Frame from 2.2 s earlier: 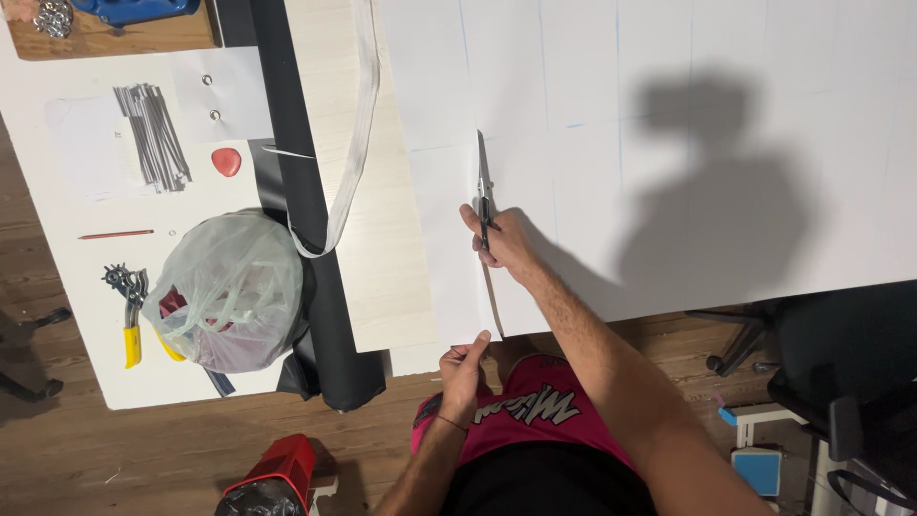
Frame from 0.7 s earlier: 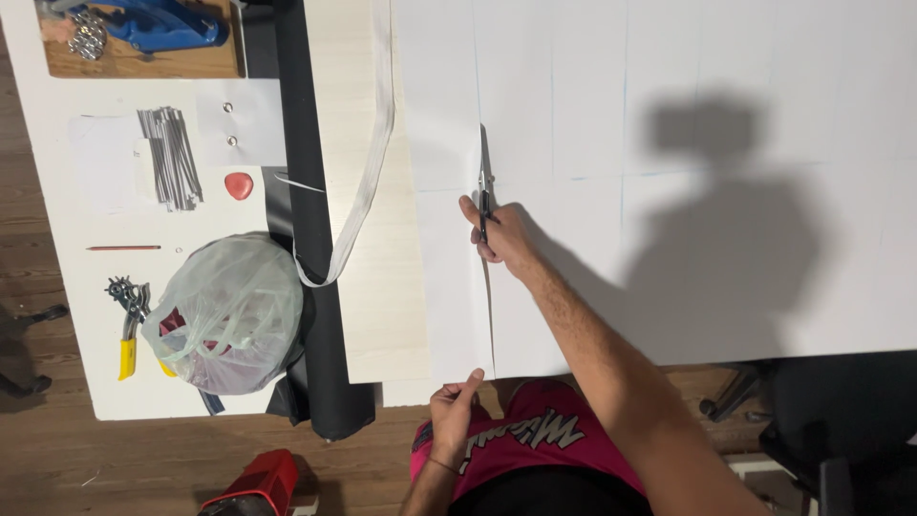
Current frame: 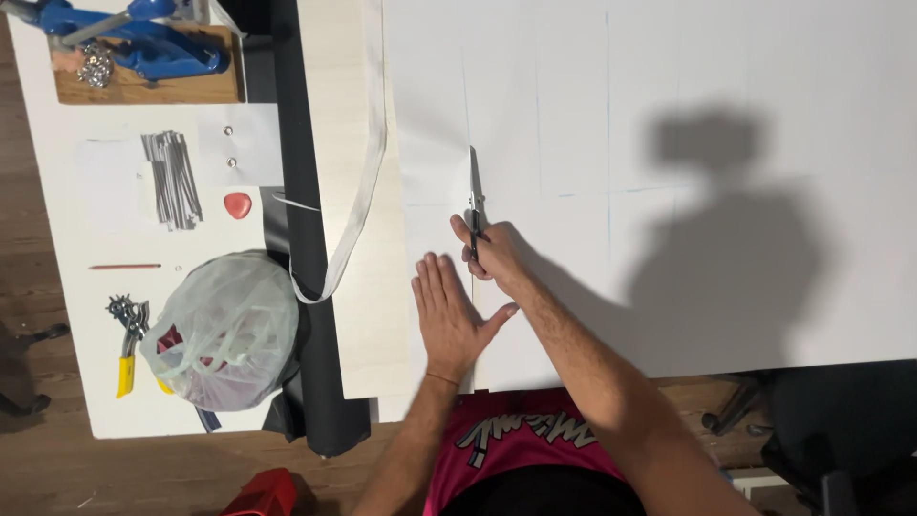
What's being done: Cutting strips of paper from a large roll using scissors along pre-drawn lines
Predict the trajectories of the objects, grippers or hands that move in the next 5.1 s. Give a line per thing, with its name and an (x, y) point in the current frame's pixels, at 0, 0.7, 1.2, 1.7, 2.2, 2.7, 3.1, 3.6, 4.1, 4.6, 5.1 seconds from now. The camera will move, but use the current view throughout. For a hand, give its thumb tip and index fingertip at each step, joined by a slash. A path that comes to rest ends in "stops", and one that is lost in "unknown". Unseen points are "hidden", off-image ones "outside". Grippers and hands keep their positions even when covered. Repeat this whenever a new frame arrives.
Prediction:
black-handled scissors: (474, 206) (478, 196) (478, 181) (476, 169) (476, 152) (474, 135) (474, 116) (471, 95) (471, 78) (469, 52) (466, 35)
left hand: (518, 307)/(442, 257) (518, 295)/(458, 260) (520, 292)/(459, 257) (519, 288)/(458, 256) stops
right hand: (448, 212)/(463, 256) (454, 206)/(468, 249) (453, 193)/(467, 238) (451, 181)/(466, 227) (452, 168)/(474, 205) (451, 151)/(473, 185) (448, 132)/(473, 166) (446, 112)/(470, 149) (447, 92)/(470, 124) (444, 67)/(468, 99) (441, 52)/(470, 87)

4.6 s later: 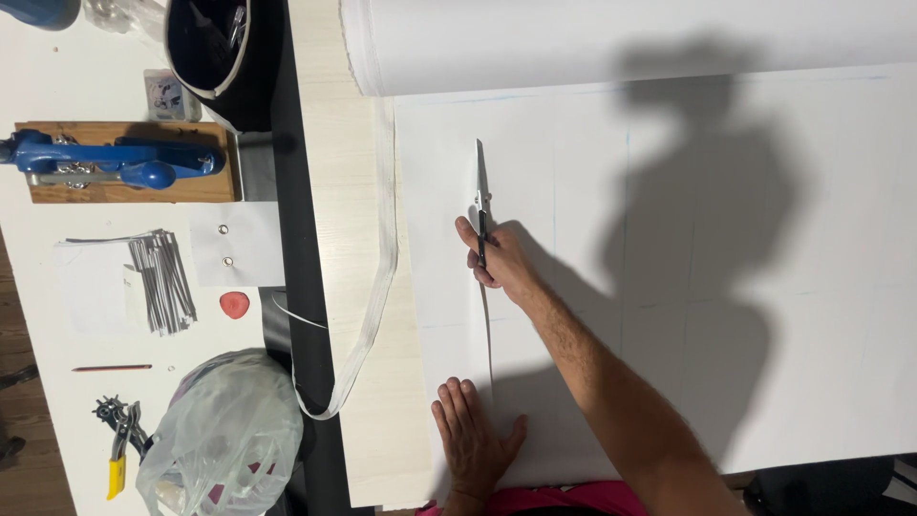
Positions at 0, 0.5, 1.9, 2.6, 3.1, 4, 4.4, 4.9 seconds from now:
black-handled scissors: (481, 205) (478, 187) (481, 154) (480, 172) (479, 170) (611, 408) outside outside
left hand: (523, 415)/(465, 385) (523, 414)/(464, 385) (524, 414)/(464, 385) (525, 419)/(465, 388) (525, 415)/(465, 386) (538, 452)/(467, 410) (529, 512)/(494, 493) outside
right hand: (456, 221)/(480, 248) (452, 205)/(481, 237) (456, 171)/(481, 208) (456, 186)/(478, 225) (453, 185)/(481, 220) (584, 429)/(589, 471) outside outside

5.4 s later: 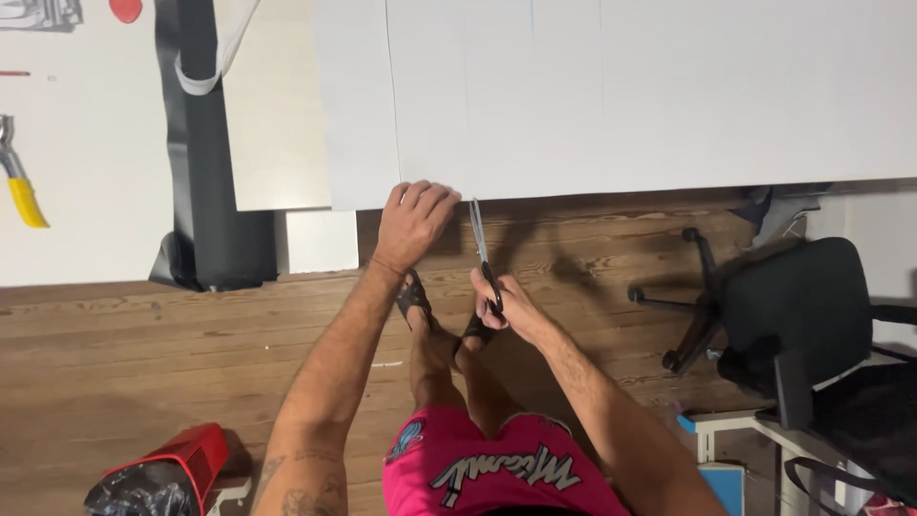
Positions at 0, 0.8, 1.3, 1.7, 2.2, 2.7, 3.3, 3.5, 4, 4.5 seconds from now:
black-handled scissors: (483, 258) (478, 232) (477, 231) (477, 228) (479, 220) (475, 204) (472, 183) (470, 176) (468, 153) (471, 146)
left hand: (452, 206)/(455, 196) (445, 204)/(451, 194) (444, 205)/(452, 193) (446, 202)/(458, 185) (446, 204)/(459, 188) (445, 200)/(457, 185) (445, 193)/(457, 181) stops
right hand: (471, 270)/(477, 315) (461, 249)/(465, 292) (458, 250)/(465, 292) (461, 245)/(465, 287) (460, 236)/(467, 278) (456, 219)/(465, 264) (451, 196)/(460, 243) (448, 185)/(457, 234) (446, 161)/(454, 212) (448, 155)/(459, 204)

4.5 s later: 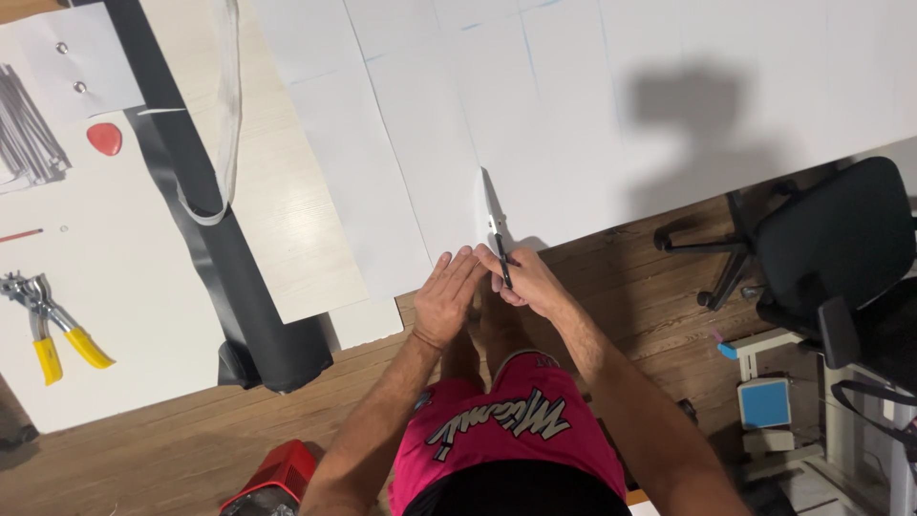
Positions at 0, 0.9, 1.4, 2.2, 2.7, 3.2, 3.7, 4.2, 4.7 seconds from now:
black-handled scissors: (496, 229) (490, 201) (483, 182) (472, 152) (468, 123) (461, 93) (455, 66) (454, 59) (451, 67)
left hand: (479, 275)/(488, 262) (482, 281)/(490, 262) (504, 277)/(503, 258) (506, 273)/(510, 255) (504, 270)/(510, 254) (503, 272)/(510, 255) (504, 271)/(510, 255) (521, 235)/(485, 218) (509, 146)/(441, 96)
right hand: (475, 247)/(495, 289) (471, 222)/(492, 264) (466, 198)/(487, 245) (450, 166)/(472, 214) (445, 136)/(469, 186) (438, 106)/(463, 158) (433, 79)/(461, 133) (434, 82)/(469, 113) (432, 88)/(455, 129)

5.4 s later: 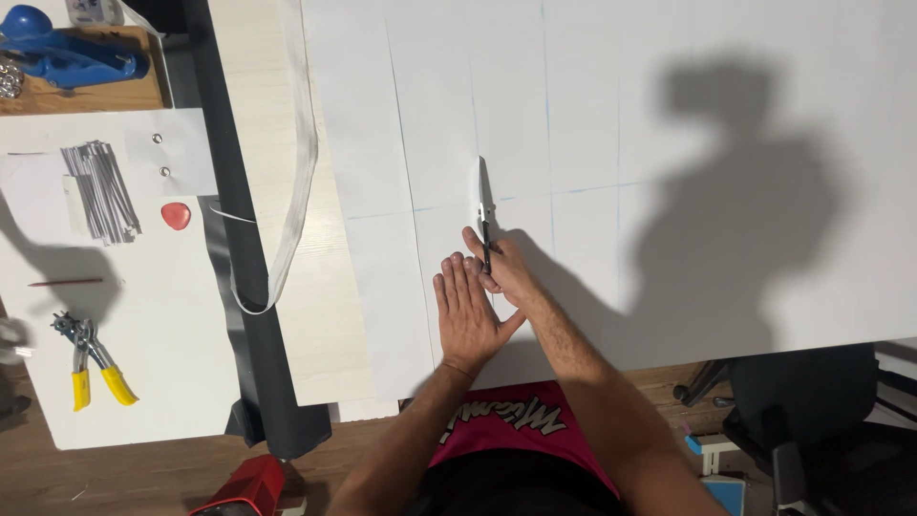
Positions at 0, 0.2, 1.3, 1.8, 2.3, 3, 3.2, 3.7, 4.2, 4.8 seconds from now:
black-handled scissors: (483, 215) (482, 206) (477, 128) (473, 85) (470, 50) (468, 15) (467, 8) outside outside (588, 260)
left hand: (533, 310)/(470, 260) (532, 309)/(469, 259) (531, 297)/(466, 248) (528, 290)/(466, 247) (529, 290)/(464, 247) (530, 288)/(464, 246) (529, 288)/(465, 246) (529, 292)/(465, 248) (529, 293)/(465, 248) (543, 311)/(473, 257)
right hand: (463, 229)/(474, 271) (463, 219)/(473, 262) (455, 140)/(468, 188) (451, 102)/(473, 146) (447, 67)/(474, 111) (444, 33)/(476, 73) (442, 26)/(473, 67) (440, 18)/(470, 58) (441, 3)/(467, 61) (566, 281)/(575, 325)

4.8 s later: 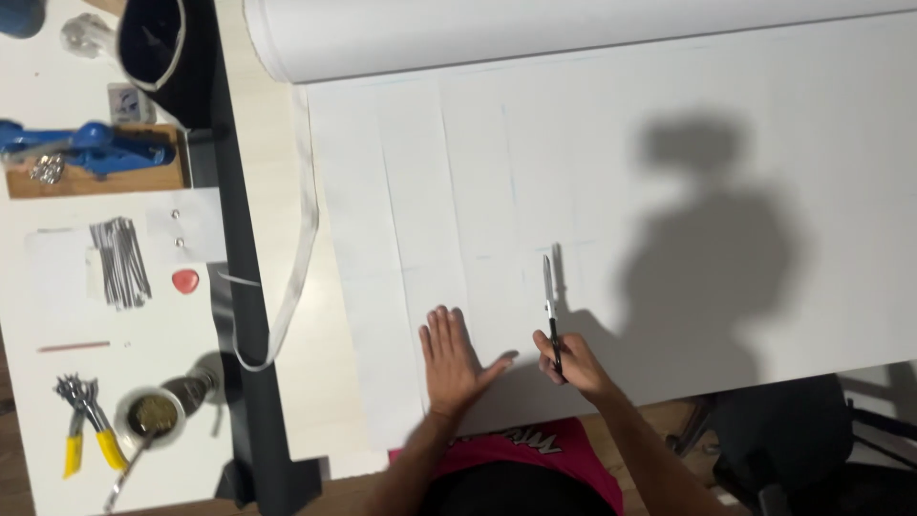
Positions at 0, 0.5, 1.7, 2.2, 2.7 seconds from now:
black-handled scissors: (552, 315) (668, 423) hidden hidden (498, 457)
mate cup with metal straw: (162, 409) (162, 409) (184, 396) (164, 420) outside
left hand: (516, 362)/(452, 316) (378, 471)/(339, 476) (210, 419)/(143, 403) (185, 442)/(131, 408) outside
right hand: (534, 334)/(545, 373) (651, 446)/(659, 472) unknown

